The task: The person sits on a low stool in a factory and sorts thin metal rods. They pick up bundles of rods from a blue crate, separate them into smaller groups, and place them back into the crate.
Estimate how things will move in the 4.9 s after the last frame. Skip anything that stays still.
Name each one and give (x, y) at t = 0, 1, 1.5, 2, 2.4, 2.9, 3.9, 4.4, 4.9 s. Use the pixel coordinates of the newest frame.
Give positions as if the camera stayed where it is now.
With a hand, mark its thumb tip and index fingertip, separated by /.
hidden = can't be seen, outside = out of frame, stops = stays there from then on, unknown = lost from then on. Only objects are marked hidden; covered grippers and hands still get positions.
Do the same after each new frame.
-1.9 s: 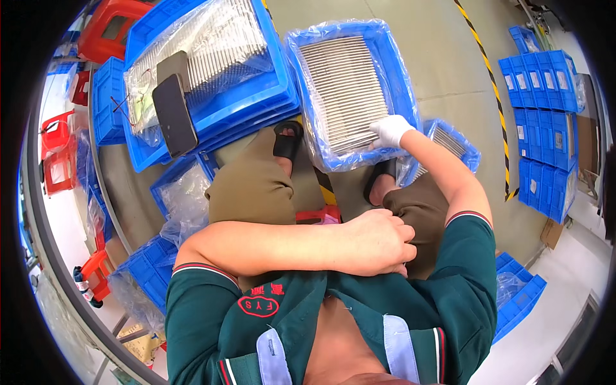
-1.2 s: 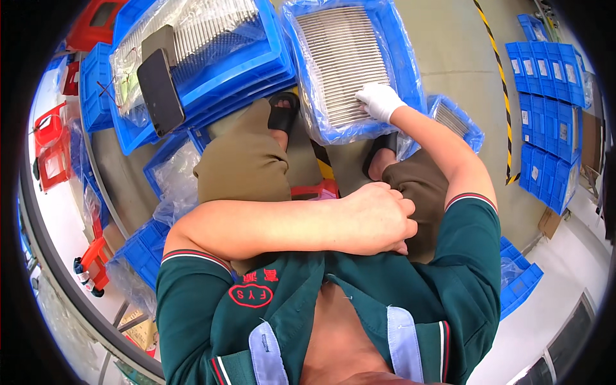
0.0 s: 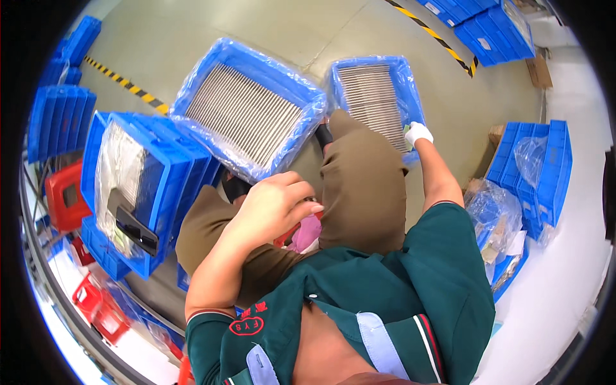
bundle of thin metal rods: hidden (364, 109) (366, 118) hidden hidden hidden (263, 29) (214, 100) (204, 115)
left hand: (315, 211)/(308, 199) (311, 186)/(305, 176) (314, 183)/(306, 176) (312, 179)/(301, 170) (309, 179)/(298, 170) (305, 174)/(295, 166) (195, 117)/(210, 122) (147, 136)/(164, 131) (149, 135)/(166, 130)
right hand: (410, 131)/(411, 128) (383, 115)/(381, 112) (374, 133)/(381, 130) (399, 131)/(399, 128) (399, 134)/(401, 133) (365, 141)/(370, 144) (266, 67)/(278, 88) (238, 128)/(248, 138) (233, 136)/(243, 141)

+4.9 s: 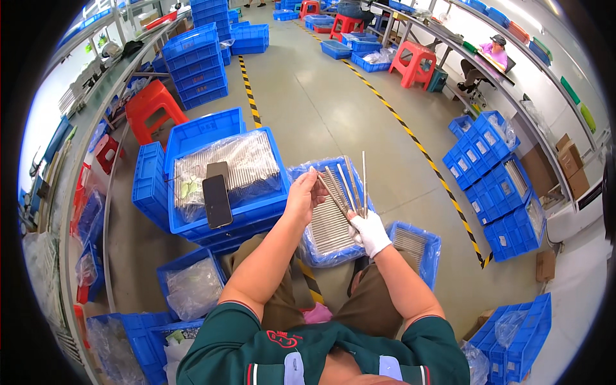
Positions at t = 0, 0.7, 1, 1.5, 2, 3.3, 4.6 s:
bundle of thin metal rods: (347, 191) (355, 187) (356, 183) (363, 182) (364, 180) (371, 175) (420, 170)
left hand: (312, 169)/(321, 178) (340, 188)/(345, 194) (345, 191)/(348, 202) (352, 200)/(356, 209) (228, 195)/(216, 178) (364, 191)/(366, 197) (372, 216)/(368, 231)
right hand: (350, 213)/(351, 220) (354, 206)/(354, 211) (355, 204)/(356, 208) (358, 200)/(357, 204) (359, 200)/(360, 207) (367, 194)/(362, 199) (419, 163)/(414, 171)

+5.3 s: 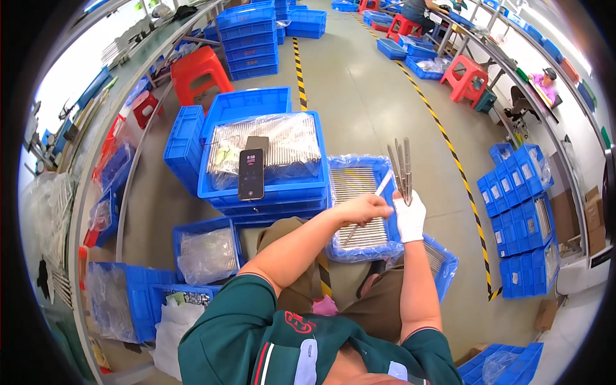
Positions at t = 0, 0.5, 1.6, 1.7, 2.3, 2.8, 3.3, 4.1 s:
bundle of thin metal rods: (401, 175) (377, 183) (389, 183) (390, 183) (412, 180) (442, 186) (388, 183) (376, 186)
left hand: (390, 211)/(385, 218) (348, 151)/(358, 159) (385, 187)/(388, 195) (385, 190)/(388, 199) (396, 207)/(390, 215) (388, 197)/(388, 209) (389, 206)/(387, 214) (357, 157)/(363, 168)
right hand: (395, 192)/(400, 196) (381, 203)/(382, 208) (389, 195)/(389, 196) (387, 197)/(388, 199) (401, 187)/(400, 191) (432, 186)/(427, 191) (387, 189)/(388, 194) (381, 203)/(379, 201)

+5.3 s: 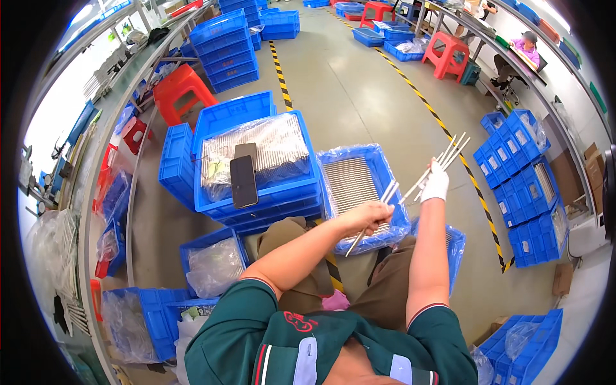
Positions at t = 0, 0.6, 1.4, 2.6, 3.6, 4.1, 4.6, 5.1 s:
bundle of thin metal rods: (428, 175) (374, 174) (356, 172) (363, 174) (380, 191) (384, 205) (374, 195) (350, 183)
left hand: (391, 208)/(386, 219) (374, 184)/(377, 195) (343, 149)/(352, 156) (364, 167)/(367, 175) (387, 188)/(384, 200) (394, 205)/(386, 214) (378, 176)/(380, 192) (356, 159)/(361, 169)
right hand: (434, 157)/(430, 163) (377, 172)/(373, 178) (373, 188)/(371, 190) (372, 189)/(374, 190) (385, 171)/(385, 176) (414, 161)/(411, 164) (383, 171)/(385, 177) (389, 177)/(386, 183)

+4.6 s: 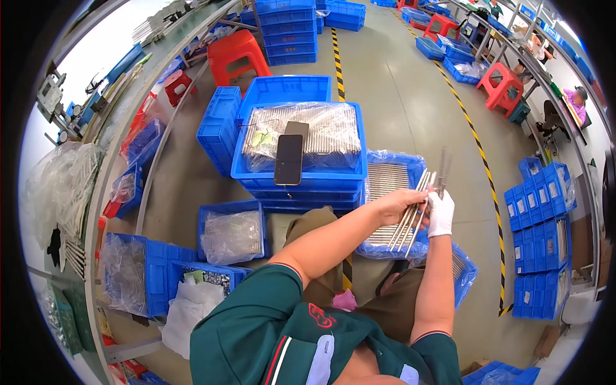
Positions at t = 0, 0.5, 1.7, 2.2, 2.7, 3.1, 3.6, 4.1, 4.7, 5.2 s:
bundle of thin metal rods: (416, 207) (396, 189) (411, 216) (409, 229) (413, 211) (402, 190) (383, 170) (397, 180) (411, 195) (413, 208)
left hand: (426, 191)/(424, 207) (410, 168)/(411, 179) (425, 208)/(419, 217) (427, 225)/(419, 232) (424, 199)/(421, 211) (414, 174)/(414, 186) (387, 145)/(393, 156) (406, 161)/(410, 172) (425, 190)/(424, 201) (429, 203)/(423, 214)
right hand: (430, 186)/(429, 193) (433, 194)/(429, 199) (428, 190)/(423, 199) (466, 188)/(459, 191) (428, 187)/(426, 197) (435, 189)/(432, 187) (414, 207)/(408, 196) (417, 205)/(418, 187) (424, 195)/(425, 184) (431, 187)/(428, 193)

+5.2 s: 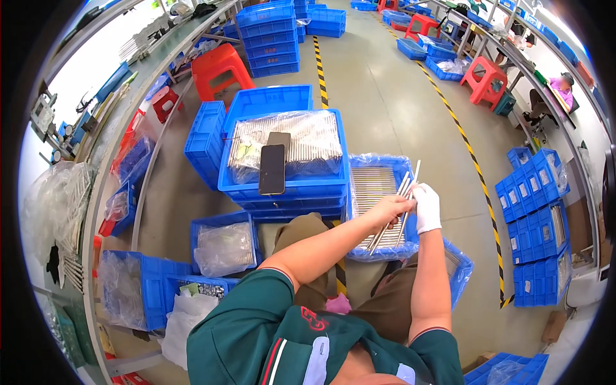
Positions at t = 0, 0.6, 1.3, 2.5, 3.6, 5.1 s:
bundle of thin metal rods: (397, 208) (397, 204) (389, 188) (415, 189) (375, 233) (377, 235)
left hand: (412, 202)/(408, 213) (406, 188)/(409, 199) (401, 175)/(404, 186) (421, 219)/(419, 216) (416, 288)/(412, 279) (414, 279)/(409, 270)
right hand: (414, 185)/(411, 192) (411, 188)/(408, 195) (388, 210)/(378, 222) (408, 215)/(408, 223) (386, 236)/(390, 225) (396, 214)/(395, 223)

